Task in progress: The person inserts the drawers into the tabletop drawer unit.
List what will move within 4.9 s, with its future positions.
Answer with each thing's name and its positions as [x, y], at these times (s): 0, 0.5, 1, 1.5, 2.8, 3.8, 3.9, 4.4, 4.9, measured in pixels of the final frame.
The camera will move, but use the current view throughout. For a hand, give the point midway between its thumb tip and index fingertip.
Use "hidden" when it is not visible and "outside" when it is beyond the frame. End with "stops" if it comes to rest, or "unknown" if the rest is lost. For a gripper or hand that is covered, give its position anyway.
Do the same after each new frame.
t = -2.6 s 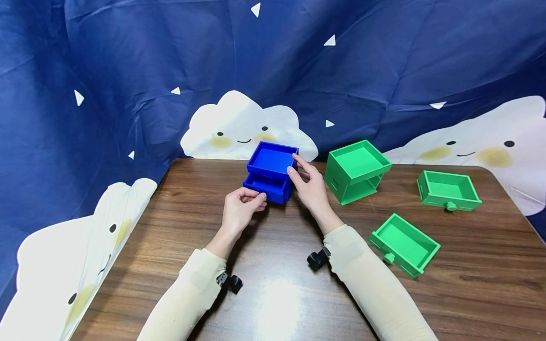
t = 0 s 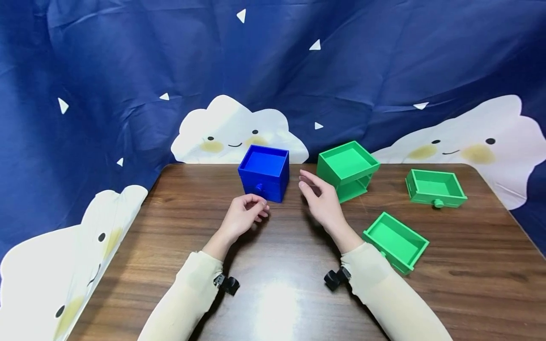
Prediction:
left hand: [272, 204] [285, 205] [301, 201] [312, 195] [326, 181] [335, 164] stops
right hand: [306, 176] [322, 187] [341, 197] [355, 207] [392, 242] [393, 261] [393, 263] [389, 262] [387, 256]

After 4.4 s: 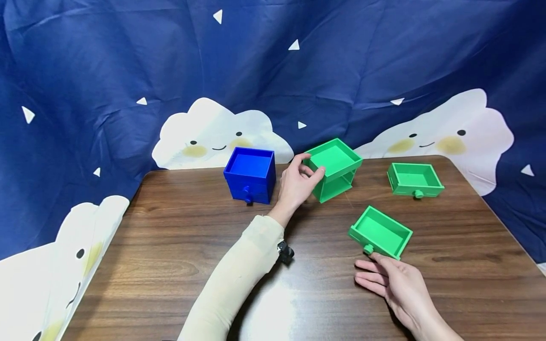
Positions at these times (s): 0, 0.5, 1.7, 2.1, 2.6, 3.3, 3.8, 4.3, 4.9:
green drawer with knob: [381, 233] [381, 233] [382, 231] [383, 230] [386, 230] [385, 219] [379, 214] [371, 208] [362, 202]
right hand: [376, 254] [374, 248] [381, 248] [383, 245] [391, 243] [390, 234] [386, 228] [379, 223] [372, 217]

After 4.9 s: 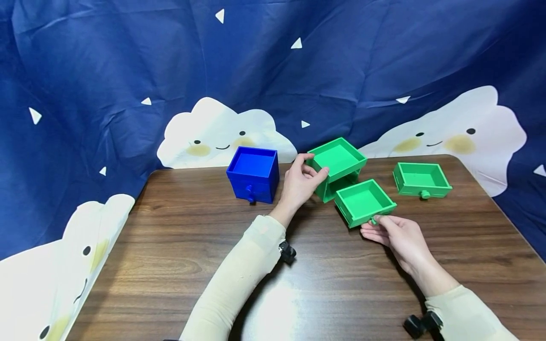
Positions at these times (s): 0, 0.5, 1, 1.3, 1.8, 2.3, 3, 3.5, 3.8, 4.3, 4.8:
green drawer with knob: [364, 203] [359, 199] [354, 197] [353, 196] [352, 197] [350, 196] [349, 197] [349, 195] [347, 193] [344, 189] [342, 188]
right hand: [377, 218] [372, 214] [368, 211] [366, 210] [365, 211] [363, 211] [361, 211] [364, 208] [361, 206] [356, 200] [353, 195]

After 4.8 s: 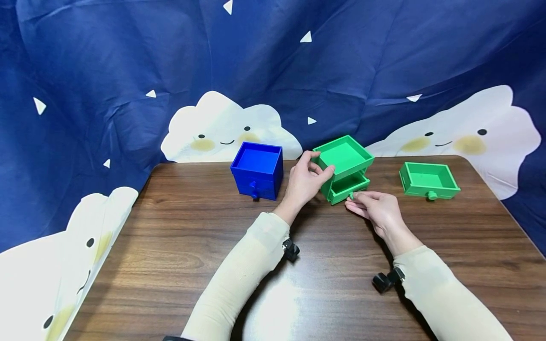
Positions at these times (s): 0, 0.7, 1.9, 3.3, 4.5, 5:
right hand: [358, 194] [354, 189] [409, 199] [442, 195] [435, 194] [438, 193]

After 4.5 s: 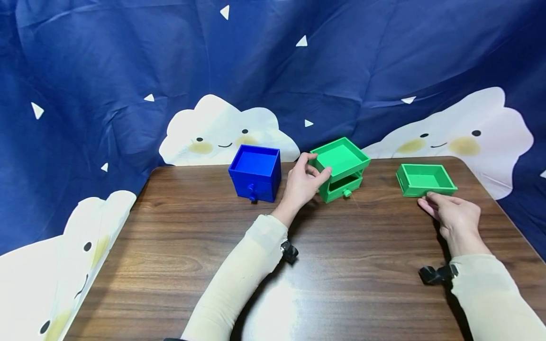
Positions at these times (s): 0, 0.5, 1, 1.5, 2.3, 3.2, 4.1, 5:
green drawer with knob: [426, 180] [426, 182] [426, 182] [418, 185] [404, 189] [382, 193] [368, 192] [360, 190]
right hand: [432, 194] [434, 194] [435, 196] [431, 201] [420, 206] [400, 209] [386, 207] [377, 203]

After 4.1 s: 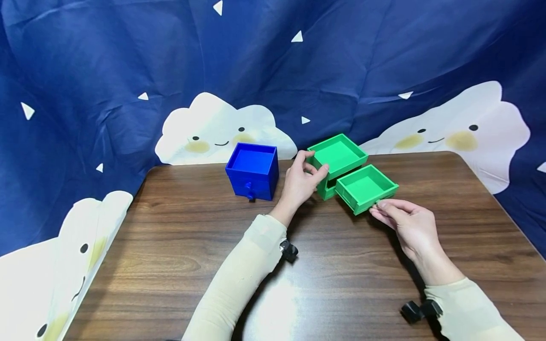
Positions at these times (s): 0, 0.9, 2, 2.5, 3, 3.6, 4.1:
green drawer with knob: [366, 189] [358, 186] [357, 186] [354, 184] [352, 182] [349, 179] hidden
right hand: [384, 203] [375, 200] [373, 199] [370, 196] [365, 192] [359, 185] unknown

